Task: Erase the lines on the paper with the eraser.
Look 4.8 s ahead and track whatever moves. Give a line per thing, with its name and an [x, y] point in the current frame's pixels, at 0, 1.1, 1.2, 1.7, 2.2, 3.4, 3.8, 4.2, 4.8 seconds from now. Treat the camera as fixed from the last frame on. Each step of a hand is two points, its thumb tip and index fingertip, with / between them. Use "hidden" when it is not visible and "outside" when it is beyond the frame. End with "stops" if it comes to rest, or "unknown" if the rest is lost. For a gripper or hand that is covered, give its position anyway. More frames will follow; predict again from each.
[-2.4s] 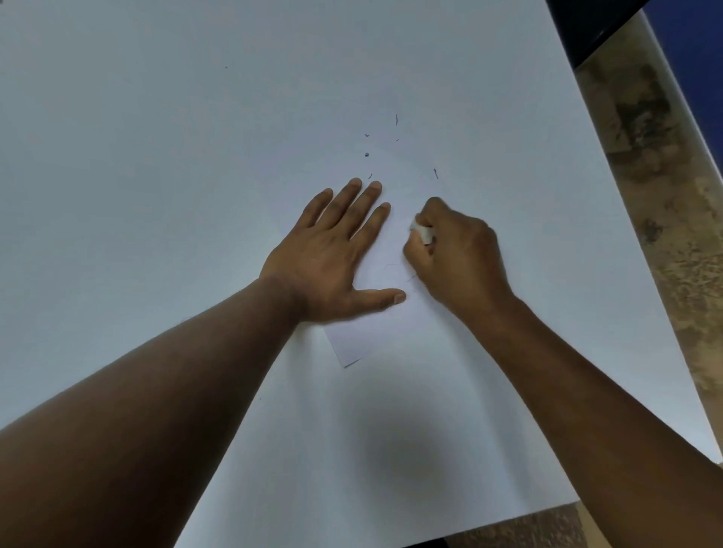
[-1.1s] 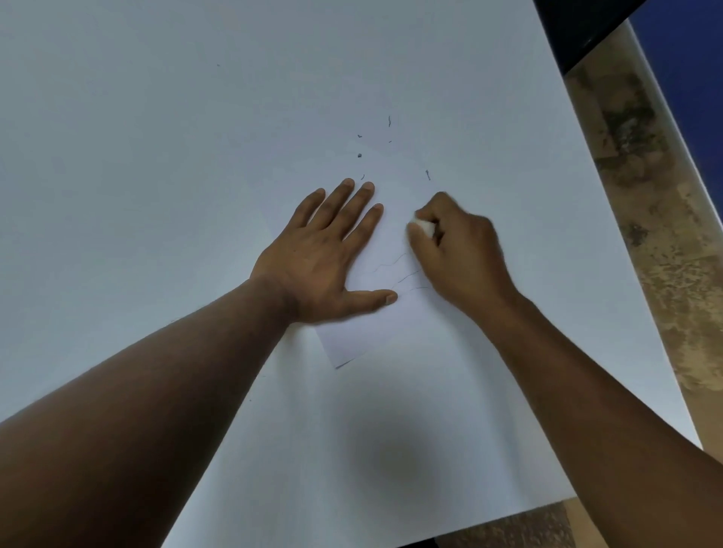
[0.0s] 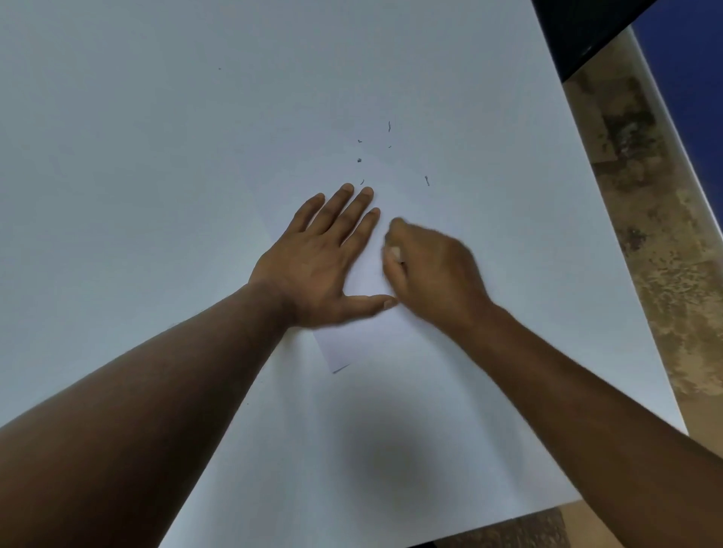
white eraser: [398, 254] [420, 193] [426, 187] [432, 162] [413, 211] [422, 210] [428, 205] [375, 273] [336, 288]
left hand: [391, 291]/[374, 202] [393, 291]/[363, 194] [392, 291]/[363, 193] [392, 292]/[364, 194] [391, 285]/[367, 197] [373, 223]/[385, 202] [340, 301]/[313, 230] [344, 338]/[312, 254] [346, 339]/[308, 251]
right hand: [392, 245]/[395, 243] [416, 180]/[423, 181] [424, 174]/[429, 174] [426, 158]/[430, 161] [418, 207]/[417, 210] [434, 203]/[426, 212] [440, 199]/[432, 206] [370, 280]/[371, 266] [329, 287]/[340, 289]

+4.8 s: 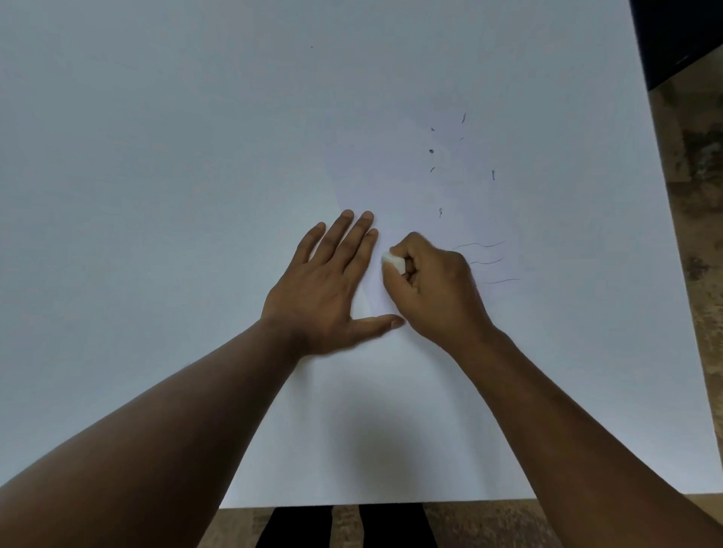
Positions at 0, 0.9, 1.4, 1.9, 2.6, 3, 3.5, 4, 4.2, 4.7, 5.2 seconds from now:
white eraser: [394, 262] [413, 245] [411, 223] [396, 233] [436, 261] [447, 258] [419, 249] [427, 250] [497, 220] [448, 256] [401, 274]
left hand: [396, 310]/[371, 226] [395, 309]/[368, 224] [396, 309]/[366, 224] [396, 310]/[366, 223] [394, 307]/[366, 222] [430, 282]/[409, 194] [422, 280]/[403, 199] [422, 279]/[405, 197] [425, 280]/[406, 197] [425, 283]/[418, 200] [422, 289]/[414, 203]
right hand: [389, 260]/[398, 264] [407, 242]/[415, 244] [405, 220]/[413, 219] [393, 229]/[398, 231] [444, 256]/[435, 256] [441, 264]/[443, 250] [415, 242]/[420, 239] [420, 245]/[425, 245] [492, 217]/[498, 221] [442, 254]/[444, 247] [401, 276]/[402, 263]

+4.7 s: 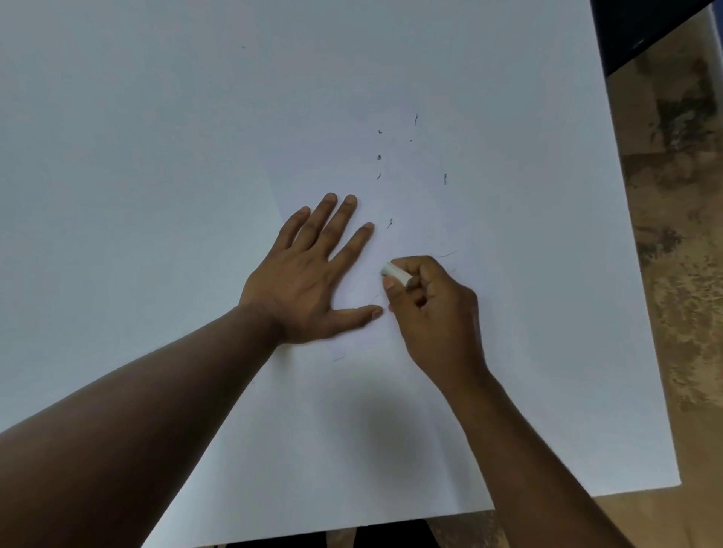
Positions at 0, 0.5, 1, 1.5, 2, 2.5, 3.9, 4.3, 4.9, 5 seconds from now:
white eraser: [398, 275] [353, 295] [365, 288] [368, 286] [376, 285] [415, 268] [429, 266] [393, 280] [441, 274] [427, 283]
white sheet of paper: [366, 224] [366, 224] [366, 224] [366, 224] [366, 224] [366, 224] [366, 224] [366, 224] [414, 221] [405, 227]
left hand: [378, 302]/[367, 214] [375, 310]/[364, 216] [377, 314]/[365, 217] [376, 312]/[366, 217] [380, 315]/[376, 222] [379, 314]/[376, 223] [379, 315]/[376, 225] [379, 315]/[377, 225] [379, 317]/[371, 218] [379, 311]/[368, 214]
right hand: [391, 273]/[394, 264] [351, 297]/[353, 283] [364, 289]/[365, 284] [367, 286]/[367, 288] [376, 282]/[384, 290] [415, 264]/[421, 274] [428, 261]/[435, 260] [390, 278]/[398, 281] [439, 275]/[446, 279] [423, 281]/[431, 286]

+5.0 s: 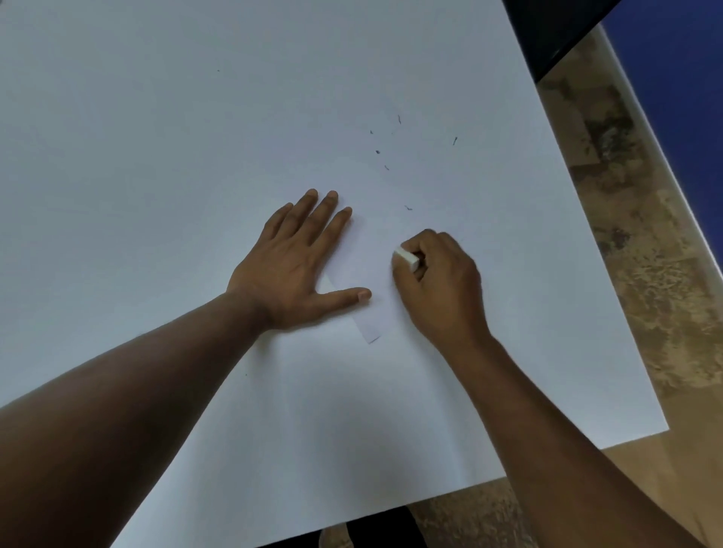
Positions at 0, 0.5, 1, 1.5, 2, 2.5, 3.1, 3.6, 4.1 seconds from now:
white eraser: [407, 259] [372, 272] [430, 254] [368, 272] [367, 258] [443, 223] [396, 268] [338, 308] [350, 283]
white sheet of paper: [381, 215] [350, 223] stops
left hand: [365, 287]/[345, 203] [362, 291]/[356, 216] [366, 295]/[355, 216] [363, 294]/[350, 216] [367, 295]/[353, 214] [365, 293]/[351, 213] [331, 310]/[335, 236] [330, 327]/[329, 242] [332, 331]/[328, 242]
right hand: [403, 257]/[411, 261] [364, 265]/[369, 268] [427, 245]/[431, 251] [369, 264]/[369, 262] [361, 251]/[366, 251] [435, 221]/[437, 227] [408, 260]/[397, 257] [333, 309]/[340, 311] [346, 283]/[354, 286]

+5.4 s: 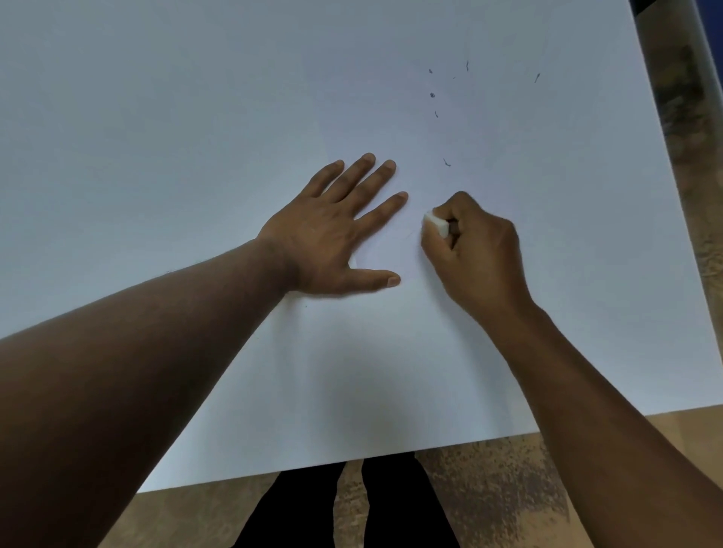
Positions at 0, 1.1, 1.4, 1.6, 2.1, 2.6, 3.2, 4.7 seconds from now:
white eraser: [437, 224] [406, 246] [453, 216] [434, 233] [465, 216] [441, 232] [459, 226] [486, 192]
left hand: [395, 268]/[401, 183] [394, 268]/[397, 179] [394, 269]/[400, 184] [395, 268]/[406, 188] [396, 269]/[404, 188] [427, 266]/[432, 177] [427, 266]/[436, 180] [428, 259]/[425, 169]
right hand: [432, 219]/[441, 227] [400, 244]/[414, 250] [445, 216]/[455, 226] [430, 227]/[441, 235] [460, 214]/[462, 213] [433, 230]/[438, 229] [457, 218]/[465, 226] [480, 185]/[481, 182]

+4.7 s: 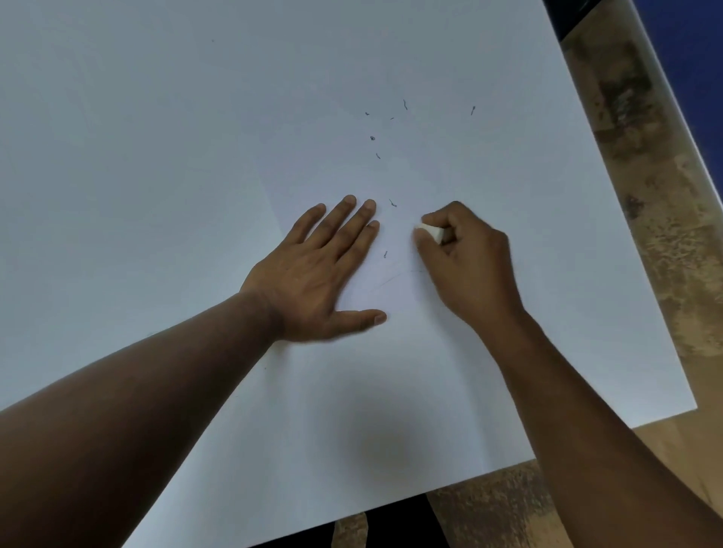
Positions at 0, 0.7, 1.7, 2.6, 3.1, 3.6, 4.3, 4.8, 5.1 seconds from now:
white eraser: [432, 233] [399, 227] [426, 260] [452, 235] [459, 225] [378, 297] [420, 262] [412, 276] [386, 291]
left hand: [382, 306]/[372, 215] [383, 307]/[371, 215] [381, 306]/[375, 219] [382, 306]/[374, 218] [381, 306]/[372, 217] [379, 315]/[382, 225] [378, 299]/[383, 225] [378, 300]/[386, 228] [379, 302]/[388, 231]
right hand: [424, 227]/[427, 223] [391, 222]/[398, 218] [417, 255]/[423, 257] [446, 228]/[452, 232] [454, 217]/[460, 224] [371, 291]/[379, 299] [433, 257]/[424, 247] [407, 274]/[405, 281] [381, 286]/[387, 304]

